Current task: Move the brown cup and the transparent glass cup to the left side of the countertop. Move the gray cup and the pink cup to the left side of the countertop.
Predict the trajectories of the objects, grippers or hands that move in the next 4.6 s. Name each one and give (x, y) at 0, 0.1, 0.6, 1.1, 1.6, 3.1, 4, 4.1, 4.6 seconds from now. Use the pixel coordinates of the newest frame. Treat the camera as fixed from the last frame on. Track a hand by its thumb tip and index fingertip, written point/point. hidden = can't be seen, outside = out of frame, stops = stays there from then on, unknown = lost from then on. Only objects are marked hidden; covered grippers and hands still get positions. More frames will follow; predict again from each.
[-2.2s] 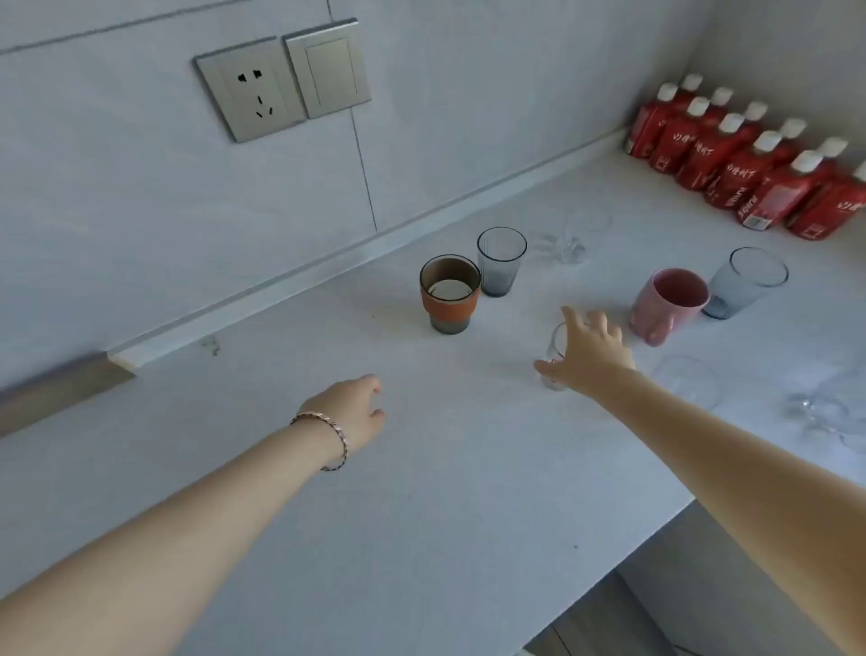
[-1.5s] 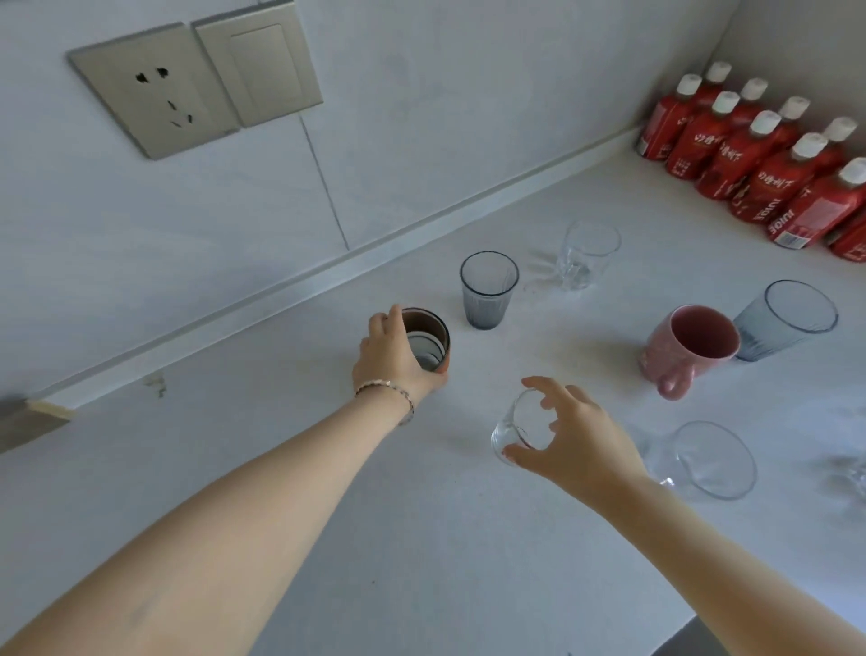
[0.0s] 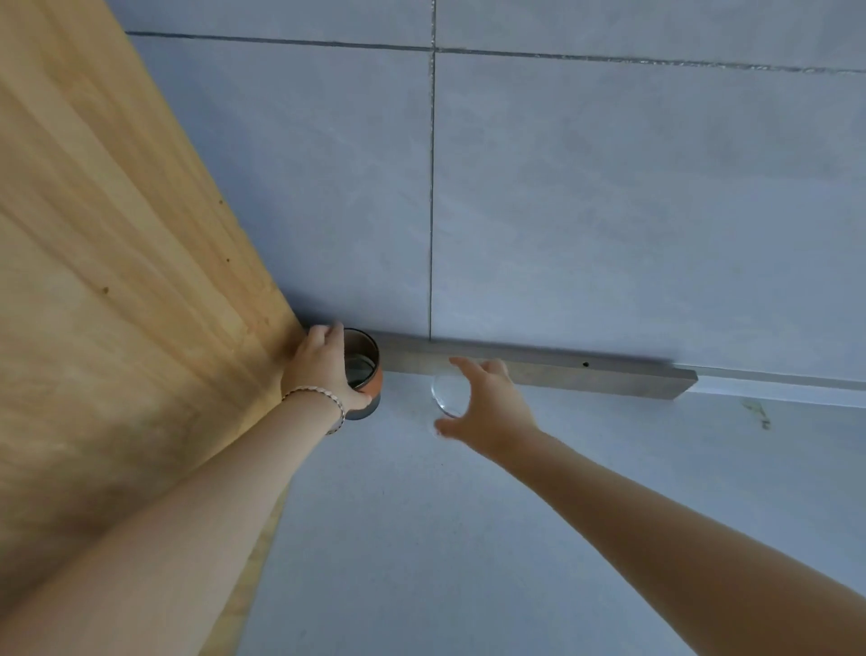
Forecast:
clear glass with red print: (452, 391) (424, 379) (398, 370) stops
gray ribbed glass: outside outside outside outside outside outside (491, 389) (495, 382) (476, 376)
pink mug: outside outside outside outside outside outside (588, 494) (580, 472) (520, 395)
left hand: (374, 388)/(335, 321) (367, 392)/(335, 317) (365, 400)/(330, 326) (645, 582)/(638, 578) outside outside (513, 422)/(491, 349) (510, 412)/(492, 345) (487, 395)/(475, 327)
right hand: (435, 422)/(449, 352) (411, 409)/(425, 342) (432, 437)/(450, 382) outside/(764, 611) outside outside (590, 533)/(606, 432) (574, 503)/(593, 409) (509, 415)/(530, 345)

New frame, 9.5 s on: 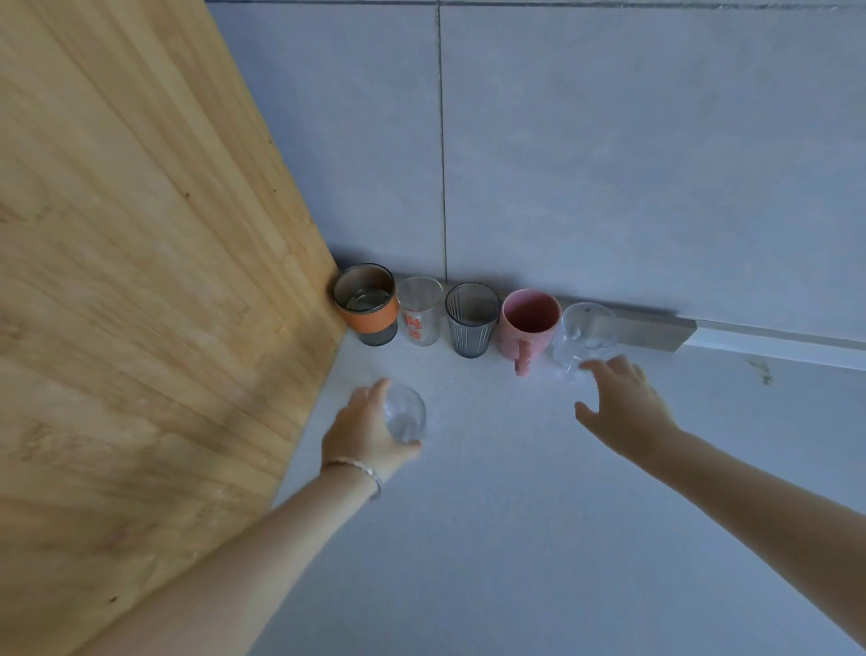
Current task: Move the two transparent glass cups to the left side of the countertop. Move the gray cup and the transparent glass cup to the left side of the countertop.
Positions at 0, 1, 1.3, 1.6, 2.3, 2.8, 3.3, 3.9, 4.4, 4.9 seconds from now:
clear glass mug: (402, 414) (345, 357) stops
left hand: (426, 445)/(397, 389) (507, 446)/(504, 454) (807, 559)/(799, 554) outside outside outside unknown
right hand: (574, 398)/(582, 358) (704, 523)/(691, 498) outside outside outside unknown

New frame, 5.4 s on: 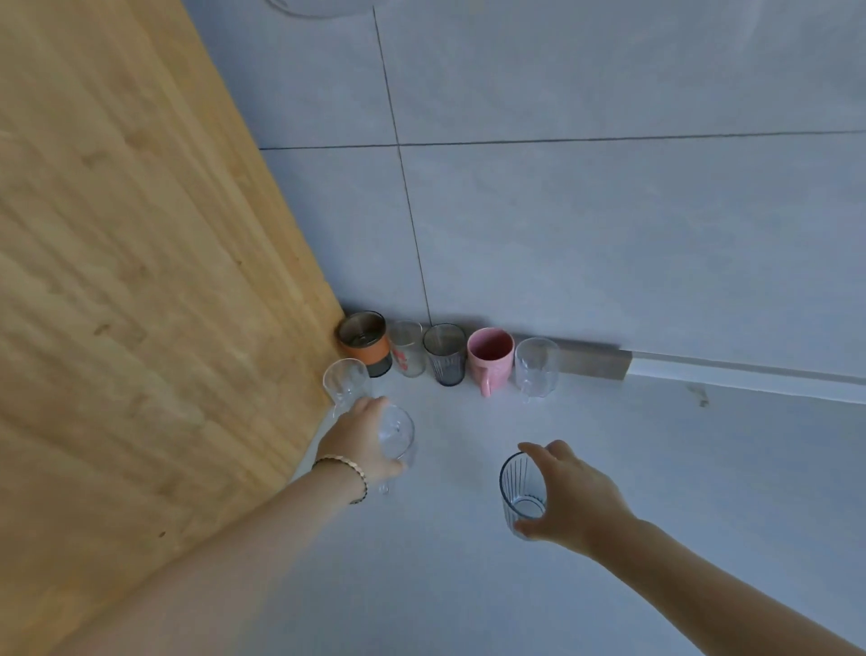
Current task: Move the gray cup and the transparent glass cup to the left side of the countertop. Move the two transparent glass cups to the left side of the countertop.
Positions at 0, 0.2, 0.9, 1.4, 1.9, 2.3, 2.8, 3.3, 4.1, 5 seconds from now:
blue-gray ribbed glass: (524, 494) (499, 467) (432, 386) stops
clear glass mug: (394, 434) (393, 395) (394, 389) (388, 385) stops
left hand: (404, 463)/(391, 404) (401, 418)/(389, 376) (401, 398)/(401, 355) (461, 431)/(470, 418) outside unknown
right hand: (506, 520)/(514, 433) (477, 487)/(497, 416) (408, 402)/(453, 358) (533, 501)/(551, 482) outside unknown

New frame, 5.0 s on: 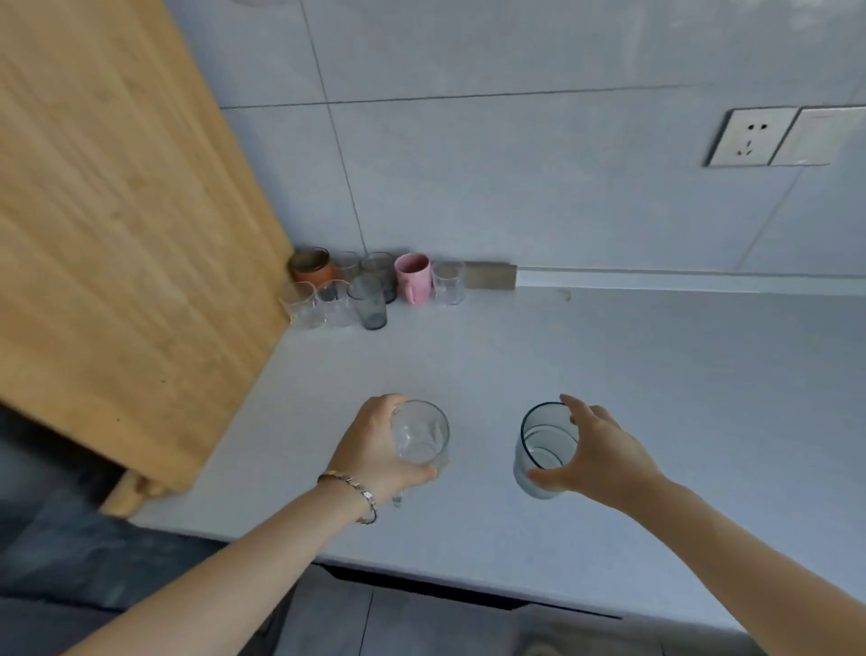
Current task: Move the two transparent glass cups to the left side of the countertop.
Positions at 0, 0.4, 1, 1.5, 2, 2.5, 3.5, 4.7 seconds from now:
smoky tiered glass: (547, 449) (467, 355) (443, 318) (439, 306) stops
clear faceted glass mug: (418, 436) (389, 355) (408, 305) (406, 308) (398, 311) stops
left hand: (434, 460)/(406, 391) (400, 372)/(381, 324) (410, 312)/(400, 284) (409, 314)/(401, 286) (472, 340)/(475, 343) outside outside unknown
right hand: (518, 468)/(552, 387) (450, 370)/(476, 316) (423, 327)/(453, 287) (416, 316)/(465, 285) (535, 391)/(550, 389) outside outside unknown

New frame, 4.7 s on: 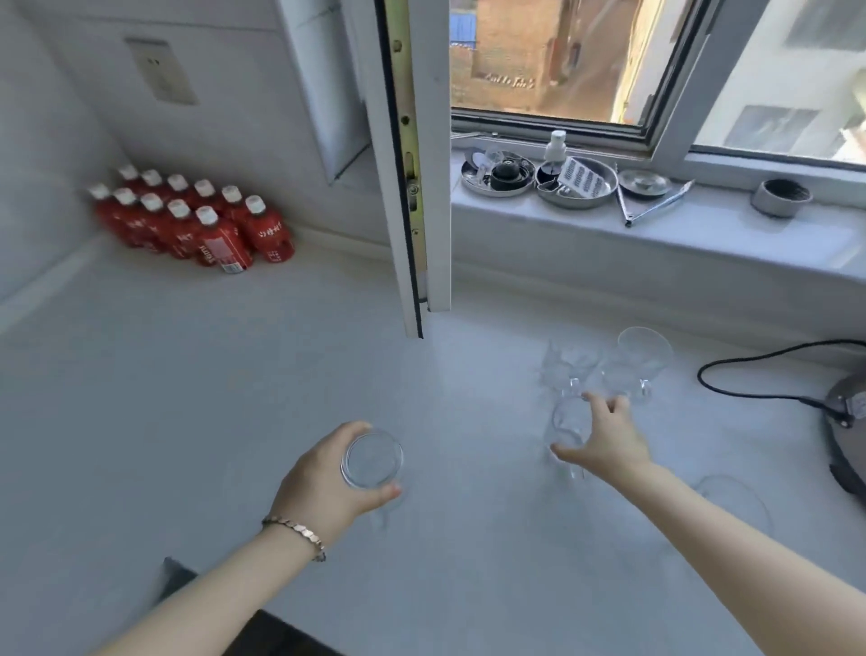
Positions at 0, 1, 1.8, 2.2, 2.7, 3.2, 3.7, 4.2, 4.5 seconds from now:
clear glass mug: (572, 426) outside hidden hidden hidden hidden hidden hidden hidden
right hand: (554, 447)/(581, 394) outside unknown

